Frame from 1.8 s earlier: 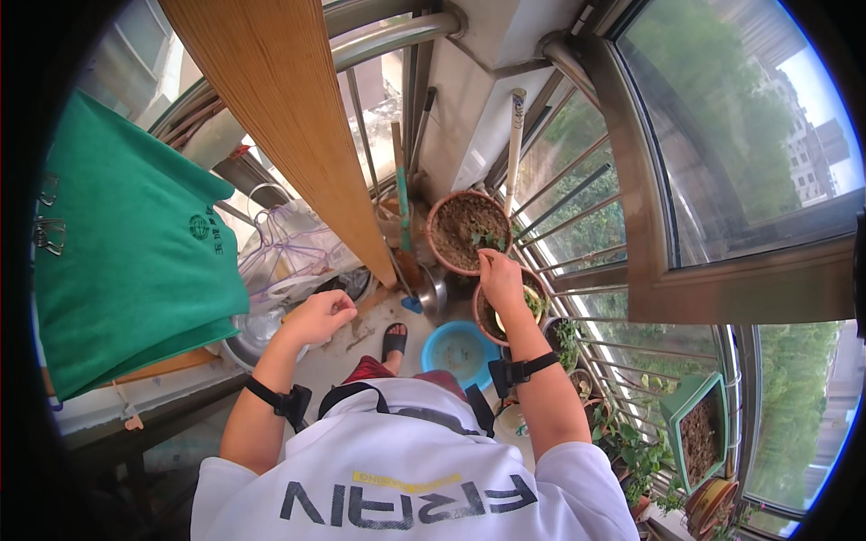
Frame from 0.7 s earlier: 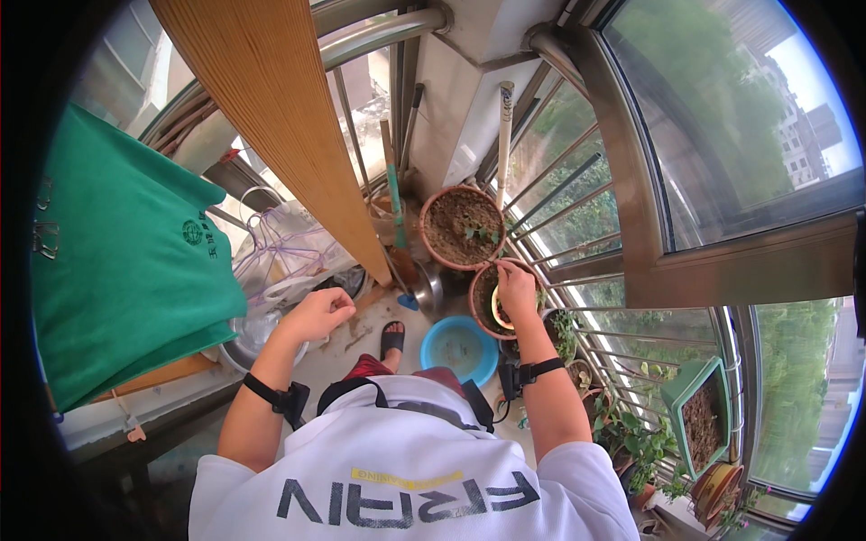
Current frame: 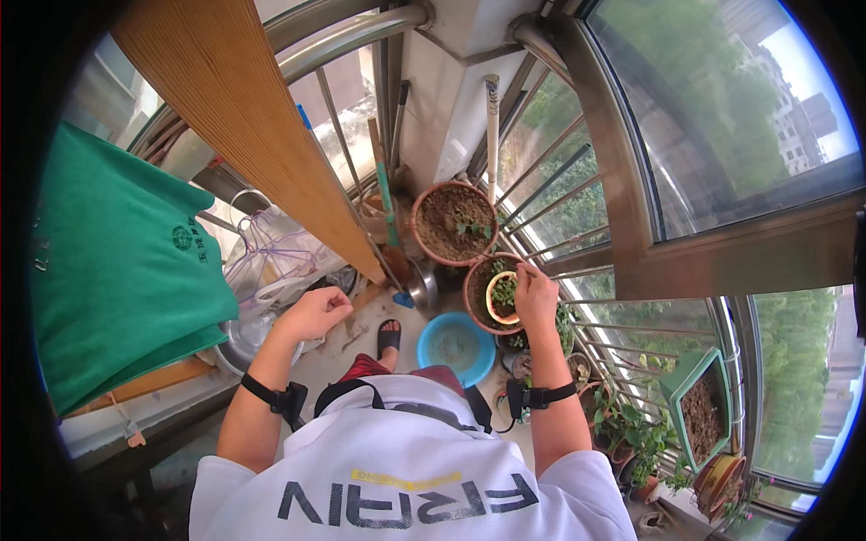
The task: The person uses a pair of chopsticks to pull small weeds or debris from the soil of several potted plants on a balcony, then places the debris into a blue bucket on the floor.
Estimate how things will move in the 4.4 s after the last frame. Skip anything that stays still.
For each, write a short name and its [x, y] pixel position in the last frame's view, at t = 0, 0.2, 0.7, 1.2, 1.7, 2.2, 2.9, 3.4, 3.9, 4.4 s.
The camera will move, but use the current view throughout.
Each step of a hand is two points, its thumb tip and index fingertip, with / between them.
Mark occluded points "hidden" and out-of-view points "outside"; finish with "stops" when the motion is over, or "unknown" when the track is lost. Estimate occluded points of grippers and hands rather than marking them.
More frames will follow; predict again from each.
thin dark wooden stick: [518, 264] [504, 263] [514, 268] [503, 265] [530, 218] [530, 194] [495, 205] [494, 167] [462, 180] [455, 204]
left hand: [348, 311]/[344, 309] [352, 311]/[348, 309] [351, 309]/[347, 309] [353, 309]/[348, 307] [340, 314]/[336, 314] [329, 313]/[326, 314] stops
right hand: [517, 270]/[516, 268] [507, 267]/[507, 266] [518, 272]/[518, 270] [507, 269]/[507, 267] [534, 217]/[533, 219] [531, 191]/[530, 194] [499, 204]/[500, 204] [497, 163]/[499, 168] [464, 182]/[466, 187] [457, 207]/[456, 210]

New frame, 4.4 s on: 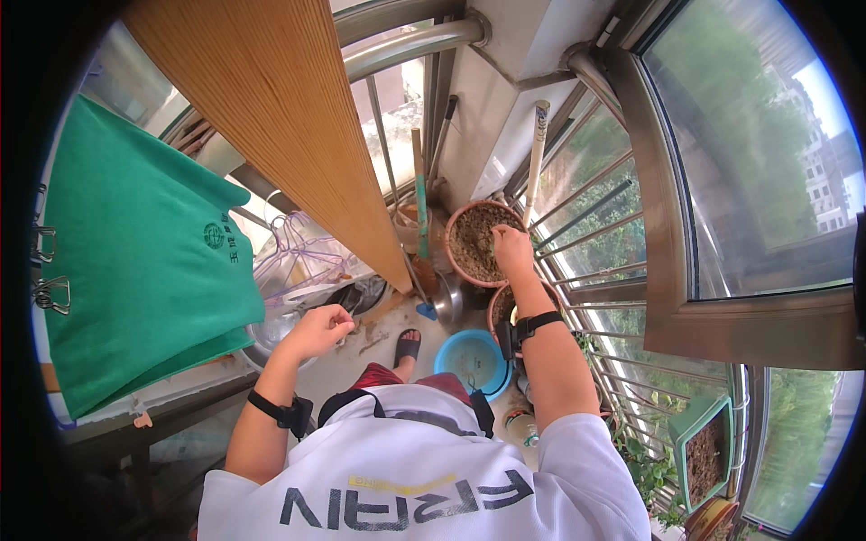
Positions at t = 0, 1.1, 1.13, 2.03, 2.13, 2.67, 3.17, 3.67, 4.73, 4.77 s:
thin dark wooden stick: [492, 227] [507, 205] [507, 206] [531, 227] [534, 245] [511, 261] [507, 259] [527, 267] [545, 313] [540, 315]
left hand: [352, 328]/[348, 326] [352, 328]/[348, 326] [351, 328]/[348, 326] [357, 328]/[354, 327] [360, 329]/[357, 328] [365, 330]/[361, 328] [363, 329]/[359, 327] [366, 327]/[362, 325] [377, 338]/[373, 335] [381, 340]/[377, 336]
right hand: [495, 230]/[493, 233] [510, 207]/[511, 210] [510, 208]/[510, 212] [531, 228]/[531, 230] [535, 243]/[535, 243] [514, 263]/[515, 261] [512, 262]/[511, 263] [528, 272]/[527, 271] [563, 309]/[552, 304] [556, 314]/[546, 308]

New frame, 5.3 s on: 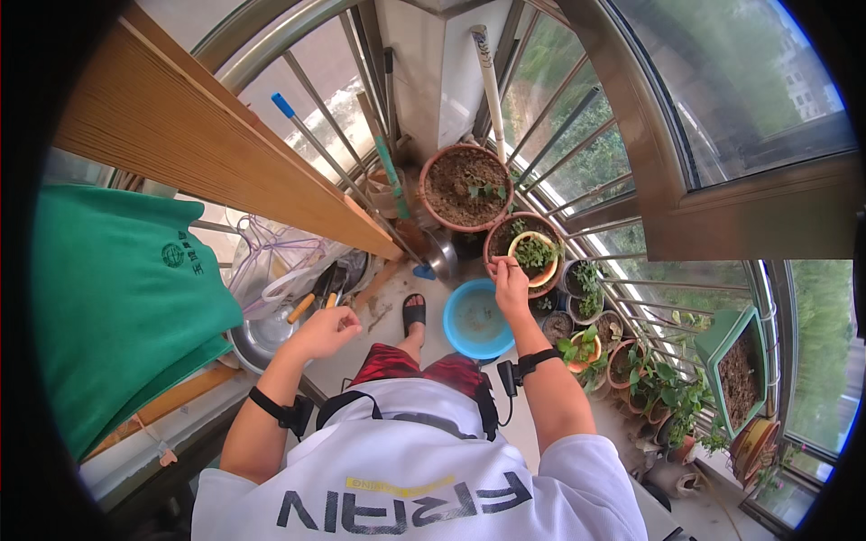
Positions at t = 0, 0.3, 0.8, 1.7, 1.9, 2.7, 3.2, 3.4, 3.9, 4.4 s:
thin dark wooden stick: [491, 260] [487, 255] [489, 259] [507, 289] [507, 290] [489, 278] [477, 271] [481, 269] [500, 271] [490, 266]
left hand: [358, 331]/[354, 329] [356, 323]/[352, 320] [383, 338]/[377, 333] [419, 348]/[415, 344] [423, 355]/[420, 350] [408, 356]/[405, 351] [405, 352]/[401, 348] stops
right hand: [500, 261]/[494, 260] [499, 257]/[493, 254] [493, 264]/[494, 259] [511, 297]/[511, 290] [511, 296]/[510, 290] [491, 283]/[490, 278] [480, 276]/[482, 272] [483, 274]/[484, 270] [505, 277]/[506, 273] [492, 269]/[494, 265]

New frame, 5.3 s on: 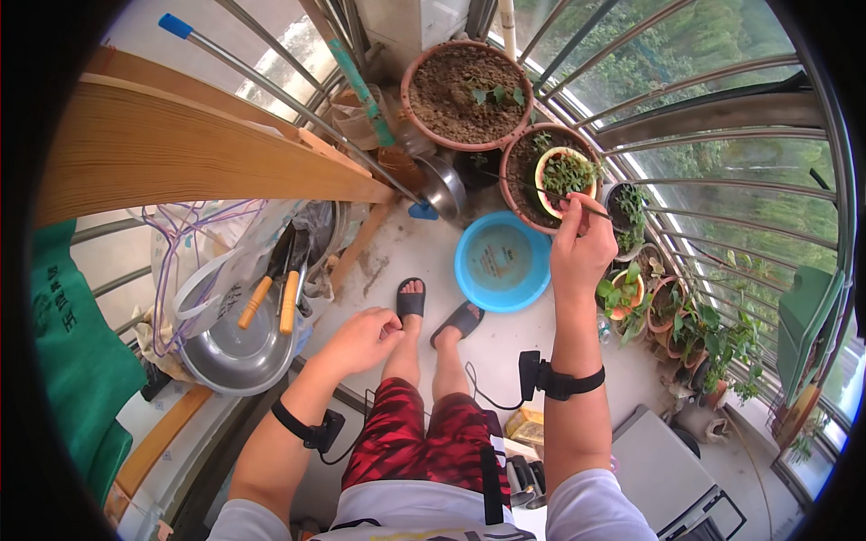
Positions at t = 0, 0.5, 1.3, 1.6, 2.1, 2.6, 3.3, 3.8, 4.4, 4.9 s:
thin dark wooden stick: [563, 197] [553, 159] [542, 162] [528, 163] [530, 163] [554, 156] [527, 151] [545, 155] [507, 158] [493, 158]
right hand: [572, 201]/[571, 196] [563, 162]/[564, 158] [550, 160]/[552, 157] [533, 165]/[534, 162] [538, 164]/[538, 162] [563, 156]/[564, 153] [529, 153]/[529, 152] [550, 154]/[551, 151] [513, 163]/[514, 159] [500, 157]/[501, 154]

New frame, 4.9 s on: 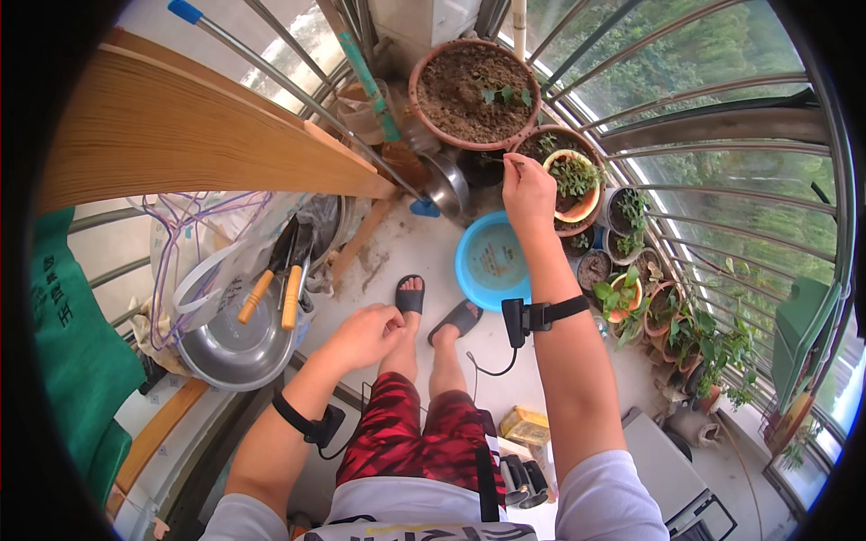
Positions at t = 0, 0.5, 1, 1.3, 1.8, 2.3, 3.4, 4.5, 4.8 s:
thin dark wooden stick: [502, 158] [486, 161] [538, 164] [527, 163] [503, 161] [528, 186] [482, 219] [471, 200] [486, 184]
right hand: [509, 158]/[511, 155] [491, 164]/[492, 162] [540, 171]/[541, 166] [532, 168]/[533, 164] [511, 161]/[511, 159] [530, 192]/[531, 185] [482, 233]/[483, 222] [476, 208]/[476, 202] [490, 194]/[490, 190]

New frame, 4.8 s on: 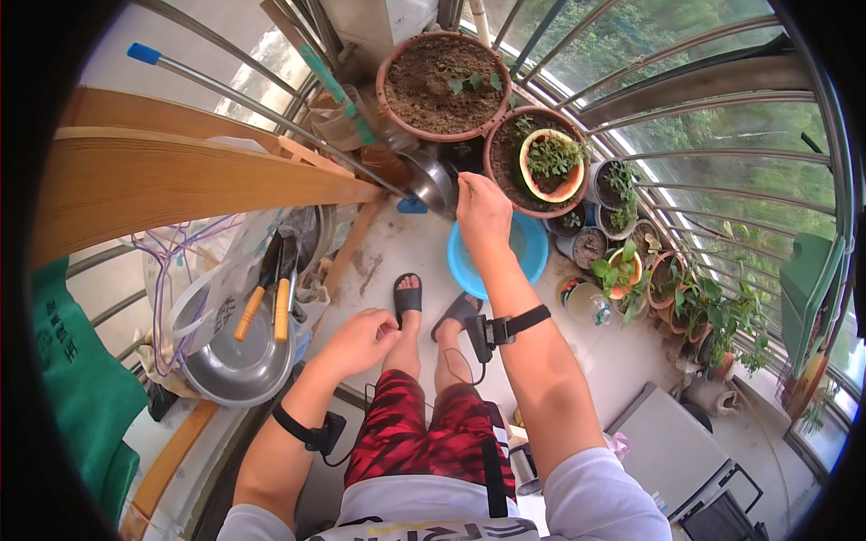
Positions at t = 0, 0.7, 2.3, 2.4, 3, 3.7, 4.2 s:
thin dark wooden stick: [459, 174] [611, 258] [536, 234] [541, 243] [538, 272] [543, 236] [575, 292]
left hand: [397, 336]/[392, 328] [423, 342]/[416, 333] [412, 337]/[407, 329] [411, 338]/[406, 330] [415, 338]/[410, 330] stops
right hand: [464, 184]/[464, 180] [623, 284]/[628, 272] [533, 241]/[535, 227] [536, 255]/[540, 242] [538, 297]/[541, 286] [546, 247]/[549, 236] [576, 315]/[581, 303]

